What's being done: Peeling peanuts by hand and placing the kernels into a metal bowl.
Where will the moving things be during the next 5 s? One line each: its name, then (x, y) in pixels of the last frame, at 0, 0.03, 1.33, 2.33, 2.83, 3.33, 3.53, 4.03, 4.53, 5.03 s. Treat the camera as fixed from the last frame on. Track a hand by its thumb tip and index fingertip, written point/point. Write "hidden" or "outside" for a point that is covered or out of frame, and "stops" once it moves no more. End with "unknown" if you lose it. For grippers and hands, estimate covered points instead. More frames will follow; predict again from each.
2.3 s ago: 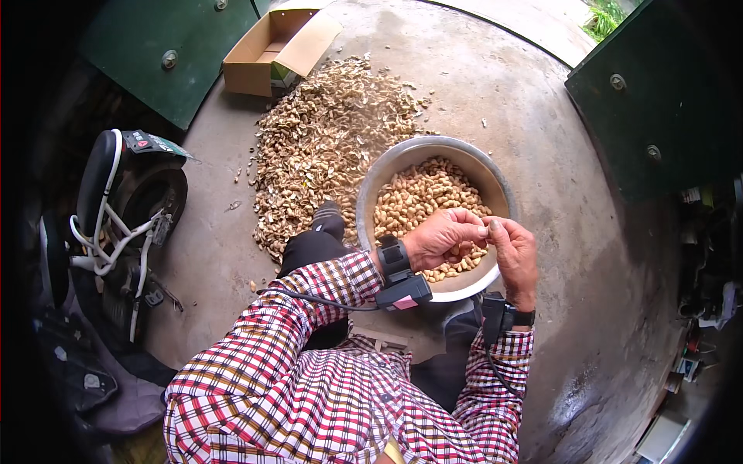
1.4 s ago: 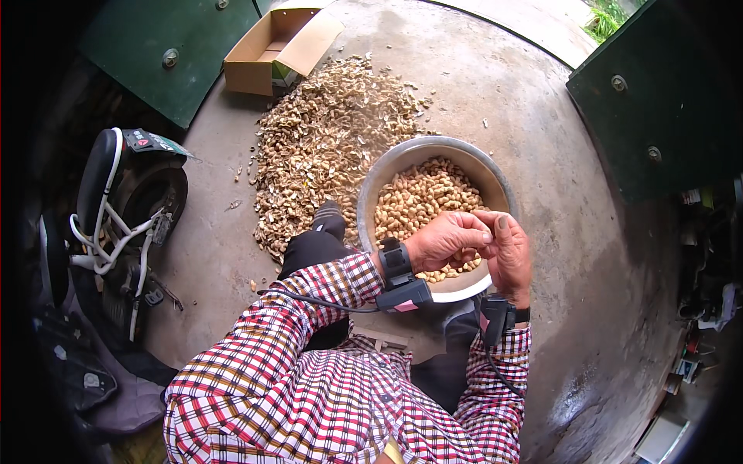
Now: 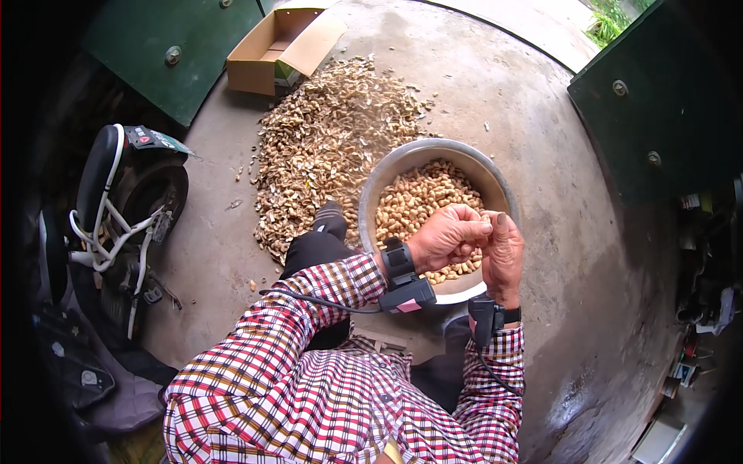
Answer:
peanut pod: (486, 219) (486, 218) (501, 220) (504, 218) (490, 219) stops
left hand: (488, 223)/(478, 228) (488, 224)/(478, 228) (484, 214)/(486, 219) (479, 212)/(472, 211) (475, 206)/(479, 216) (481, 210)/(479, 226) (487, 222)/(479, 233) (481, 221)/(480, 234) (482, 218)/(485, 229) (482, 212)/(484, 210)
right hand: (504, 219)/(487, 214) (502, 219)/(487, 215) (513, 214)/(503, 219) (512, 217)/(505, 217) (495, 216)/(487, 216) (497, 215)/(486, 222) (499, 216)/(488, 224) (494, 220)/(483, 226) (504, 218)/(492, 222) (502, 220)/(490, 226)

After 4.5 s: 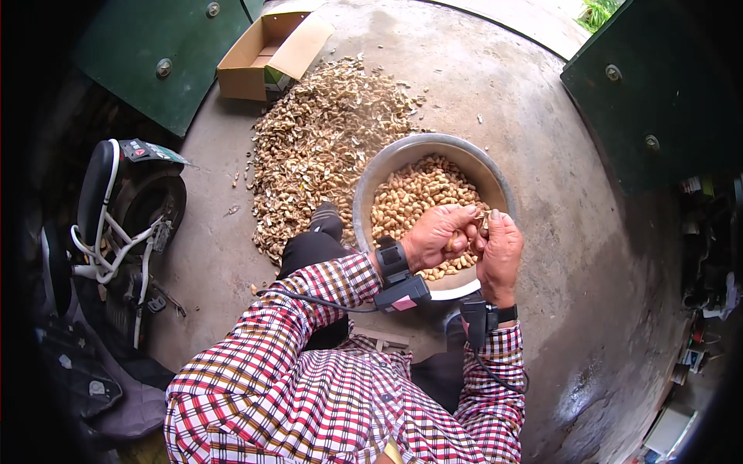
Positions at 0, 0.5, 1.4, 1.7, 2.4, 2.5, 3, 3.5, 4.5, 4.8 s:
peanut pod: hidden hidden hidden hidden (449, 223) (449, 222) (458, 217) (475, 225) stops
left hand: (473, 211)/(478, 223) (472, 205)/(475, 203) (470, 205)/(477, 210) (470, 206)/(473, 212) (444, 188)/(459, 212) (446, 188)/(461, 211) (454, 197)/(469, 226) (469, 218)/(474, 232) (472, 231)/(474, 234) (470, 233)/(471, 236)
right hand: (497, 211)/(485, 216) (494, 213)/(482, 220) (486, 219)/(475, 230) (496, 217)/(484, 221) (483, 221)/(476, 219) (466, 224)/(465, 226) (463, 223)/(463, 229) (481, 221)/(476, 224) (480, 218)/(478, 237) (479, 220)/(479, 237)

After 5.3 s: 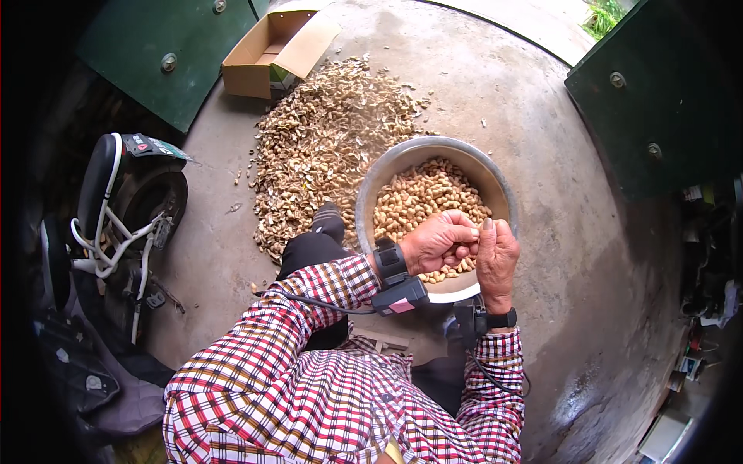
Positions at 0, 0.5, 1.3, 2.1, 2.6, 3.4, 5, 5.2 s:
peanut pod: (479, 231) (483, 228) (486, 232) (504, 243) (500, 244) (489, 247) hidden hidden
left hand: (475, 230)/(475, 233) (478, 230)/(477, 234) (475, 220)/(476, 235) (472, 221)/(465, 226) (470, 221)/(469, 224) (451, 200)/(464, 222) (469, 228)/(469, 230) (472, 229)/(474, 233)
right hand: (486, 223)/(483, 239) (489, 224)/(484, 241) (503, 221)/(489, 236) (519, 221)/(504, 227) (515, 222)/(499, 226) (494, 227)/(491, 230) (470, 238)/(472, 231) (488, 230)/(482, 230)

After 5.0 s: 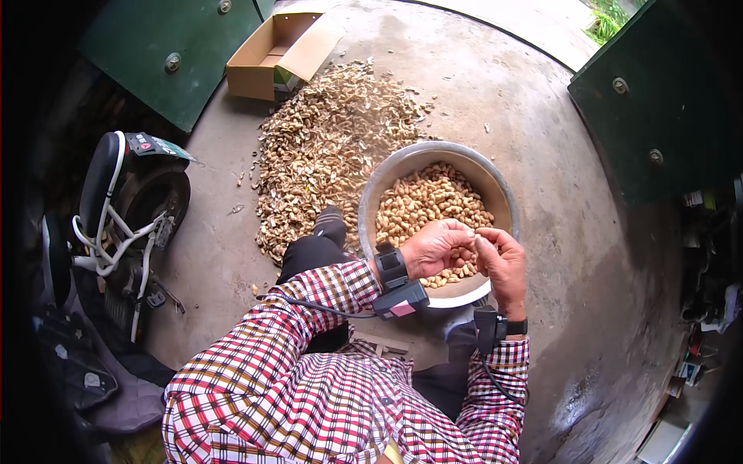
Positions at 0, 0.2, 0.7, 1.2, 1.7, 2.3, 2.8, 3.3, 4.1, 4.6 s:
peanut pod: (476, 237) (481, 239) (483, 242) (483, 240) (481, 249) (488, 246) (485, 241) (481, 240) (481, 233) (481, 224)
left hand: (472, 233)/(472, 236) (475, 235)/(476, 239) (480, 240)/(478, 252) (480, 242)/(478, 250) (477, 247)/(479, 251) (483, 240)/(482, 240) (481, 245)/(478, 244) (479, 246)/(478, 247) (476, 237)/(474, 243) (474, 223)/(475, 232)
right hand: (473, 243)/(475, 236) (491, 236)/(484, 236) (491, 236)/(486, 243) (492, 235)/(483, 237) (470, 257)/(465, 232) (500, 230)/(480, 230) (495, 231)/(488, 243) (486, 231)/(481, 244) (485, 226)/(479, 241) (487, 218)/(479, 233)

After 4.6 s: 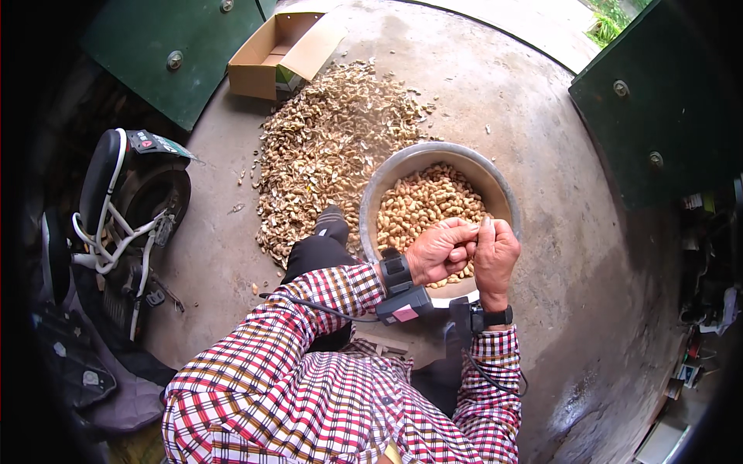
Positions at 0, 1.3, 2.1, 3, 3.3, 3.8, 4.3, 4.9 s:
peanut pod: (481, 226) (473, 217) (495, 237) hidden hidden hidden hidden hidden
peanut pod: hidden hidden hidden (467, 232) (477, 231) (477, 232) (493, 231) (486, 240)
left hand: (473, 225)/(475, 234) (468, 212)/(467, 221) (463, 208)/(464, 214) (467, 218)/(466, 228) (475, 234)/(470, 233) (471, 233)/(471, 237) (470, 228)/(468, 224) (471, 233)/(471, 224)
right hand: (486, 220)/(478, 235) (480, 212)/(475, 226) (509, 214)/(501, 220) (481, 228)/(475, 232) (486, 225)/(480, 234) (485, 226)/(474, 233) (504, 224)/(496, 233) (498, 226)/(488, 235)

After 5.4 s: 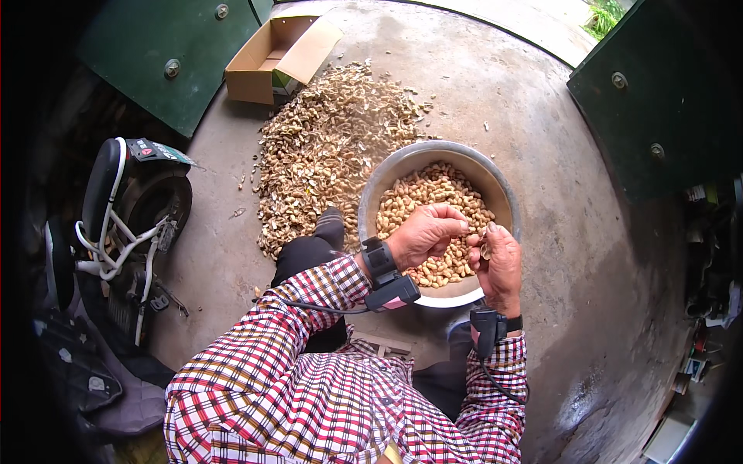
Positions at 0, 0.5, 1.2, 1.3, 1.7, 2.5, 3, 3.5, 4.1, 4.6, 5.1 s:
peanut pod: (484, 239) (482, 231) (475, 228) (473, 231) (489, 225) hidden hidden hidden hidden hidden hidden
left hand: (465, 224)/(464, 223) (464, 228)/(465, 220) (465, 220)/(462, 228) (464, 220)/(462, 229) (467, 223)/(467, 237) (445, 205)/(455, 220) (442, 191)/(454, 204) (458, 204)/(467, 216) (474, 224)/(477, 232) (475, 229)/(478, 232) (473, 239)/(476, 235)
right hand: (494, 225)/(484, 232) (486, 228)/(483, 226) (484, 229)/(479, 230) (482, 231)/(480, 226) (499, 221)/(493, 221) (475, 189)/(463, 186) (452, 234)/(457, 218) (468, 231)/(472, 226) (483, 229)/(476, 222) (482, 228)/(478, 219) (466, 235)/(458, 203)

